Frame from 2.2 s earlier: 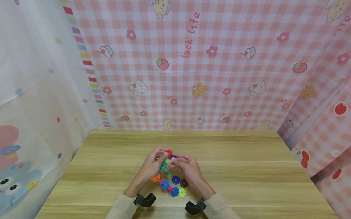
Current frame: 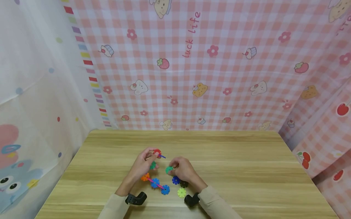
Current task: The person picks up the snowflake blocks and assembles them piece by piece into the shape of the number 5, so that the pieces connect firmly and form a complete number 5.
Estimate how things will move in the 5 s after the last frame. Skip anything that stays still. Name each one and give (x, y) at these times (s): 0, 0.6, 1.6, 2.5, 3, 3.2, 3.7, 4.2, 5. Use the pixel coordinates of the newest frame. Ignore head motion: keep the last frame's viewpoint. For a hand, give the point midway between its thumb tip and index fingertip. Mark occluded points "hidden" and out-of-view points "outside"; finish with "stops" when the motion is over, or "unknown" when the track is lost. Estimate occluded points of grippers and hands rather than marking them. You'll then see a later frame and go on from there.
multicolored snowflake block chain: (153, 165) (155, 167) (158, 171) (160, 171) (159, 170) (159, 170) (158, 170) (159, 171) (151, 170)
green snowflake block: (169, 170) (170, 169) (174, 162) (174, 161) (174, 161) (173, 161) (173, 161) (173, 161) (164, 158)
left hand: (159, 150) (161, 151) (167, 155) (169, 155) (168, 155) (168, 155) (168, 154) (168, 156) (161, 154)
right hand: (168, 168) (171, 164) (175, 158) (174, 157) (175, 157) (175, 157) (175, 158) (175, 159) (183, 177)

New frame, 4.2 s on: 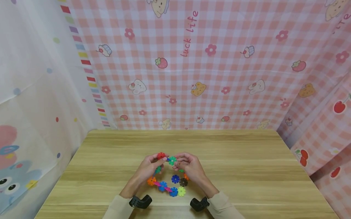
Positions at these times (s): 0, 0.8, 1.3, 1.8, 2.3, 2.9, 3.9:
multicolored snowflake block chain: (158, 170) (151, 169) (147, 170) (148, 171) (149, 172) (152, 174) (158, 176)
green snowflake block: (172, 161) (163, 157) (158, 157) (158, 157) (159, 158) (162, 159) (169, 161)
yellow snowflake block: (182, 191) (182, 191) (181, 191) (181, 192) (182, 191) (186, 170) (178, 154)
left hand: (167, 155) (160, 154) (156, 153) (156, 153) (158, 153) (162, 155) (167, 156)
right hand: (174, 158) (182, 176) (178, 186) (179, 188) (182, 186) (185, 168) (177, 150)

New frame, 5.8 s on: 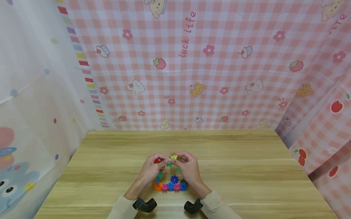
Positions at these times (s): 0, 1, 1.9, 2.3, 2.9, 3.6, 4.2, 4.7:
multicolored snowflake block chain: (160, 176) (158, 175) (149, 170) (144, 167) (146, 168) (150, 168) (156, 173) (161, 177)
green snowflake block: (170, 162) (169, 163) (158, 156) (150, 151) (148, 154) (154, 156) (159, 158) (165, 162)
yellow snowflake block: (174, 157) (173, 158) (161, 150) (152, 145) (149, 147) (151, 147) (160, 151) (165, 154)
dark blue snowflake block: (174, 179) (174, 179) (174, 179) (174, 179) (174, 179) (162, 158) (169, 161) (177, 154)
left hand: (168, 158) (168, 157) (156, 150) (149, 145) (150, 149) (153, 149) (163, 152) (168, 152)
right hand: (171, 154) (170, 157) (186, 153) (184, 156) (167, 155) (161, 156) (168, 158) (177, 151)

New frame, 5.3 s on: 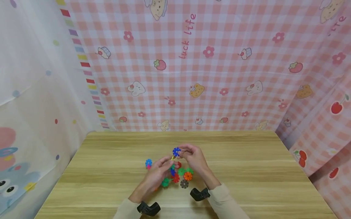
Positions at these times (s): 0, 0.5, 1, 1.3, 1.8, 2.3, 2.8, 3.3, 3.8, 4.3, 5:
green snowflake block: (172, 168) hidden hidden hidden hidden hidden hidden (173, 170) (166, 167) stops
yellow snowflake block: (173, 158) (175, 160) (176, 161) (176, 161) (176, 162) (177, 161) (177, 161) (174, 160) (166, 159) (163, 157) (166, 159)
dark blue snowflake block: (176, 151) (176, 155) (175, 155) (177, 154) (176, 152) (179, 149) (180, 151) (173, 152) (162, 148) (159, 145) (161, 148)
left hand: (174, 156) (176, 158) (176, 157) (177, 157) (177, 159) (178, 159) (178, 158) (174, 155) (167, 152) stops
right hand: (178, 148) (176, 150) (177, 151) (178, 152) (178, 153) (178, 153) (178, 153) (179, 149) (180, 155) (175, 162) (176, 161)

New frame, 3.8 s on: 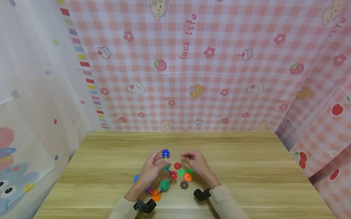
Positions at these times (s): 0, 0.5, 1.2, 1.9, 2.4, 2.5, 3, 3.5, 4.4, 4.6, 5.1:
green snowflake block: (166, 168) (164, 167) (166, 168) (167, 167) (169, 168) (169, 168) (170, 169) (169, 169) (172, 169) stops
red snowflake block: (177, 165) (177, 165) (178, 164) (180, 157) (178, 152) (178, 152) (178, 152) (176, 152) stops
right hand: (180, 155) (175, 162) (176, 162) (179, 153) (178, 150) (178, 149) (179, 149) (176, 148) stops

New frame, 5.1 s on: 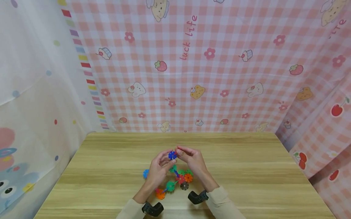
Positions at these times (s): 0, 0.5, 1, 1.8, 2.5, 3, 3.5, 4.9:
green snowflake block: (173, 169) (172, 169) (169, 167) (165, 166) (166, 168) (167, 169) (169, 171) (171, 173)
yellow snowflake block: hidden hidden hidden (165, 162) (166, 164) (167, 165) (169, 166) (171, 168)
dark blue snowflake block: (172, 155) (171, 156) (165, 155) (163, 154) (164, 154) (165, 155) (167, 156) (170, 157)
red snowflake block: (177, 150) (175, 150) (169, 148) (167, 149) (169, 150) (170, 150) (172, 152) (175, 155)
orange snowflake block: (189, 178) (189, 178) (189, 178) (187, 178) (190, 176) (185, 157) (180, 150) (179, 151)
left hand: (174, 153) (172, 153) (169, 151) (166, 149) (169, 149) (171, 149) (173, 151) (175, 153)
right hand: (176, 147) (180, 147) (187, 168) (186, 175) (191, 171) (185, 153) (181, 146) (179, 147)

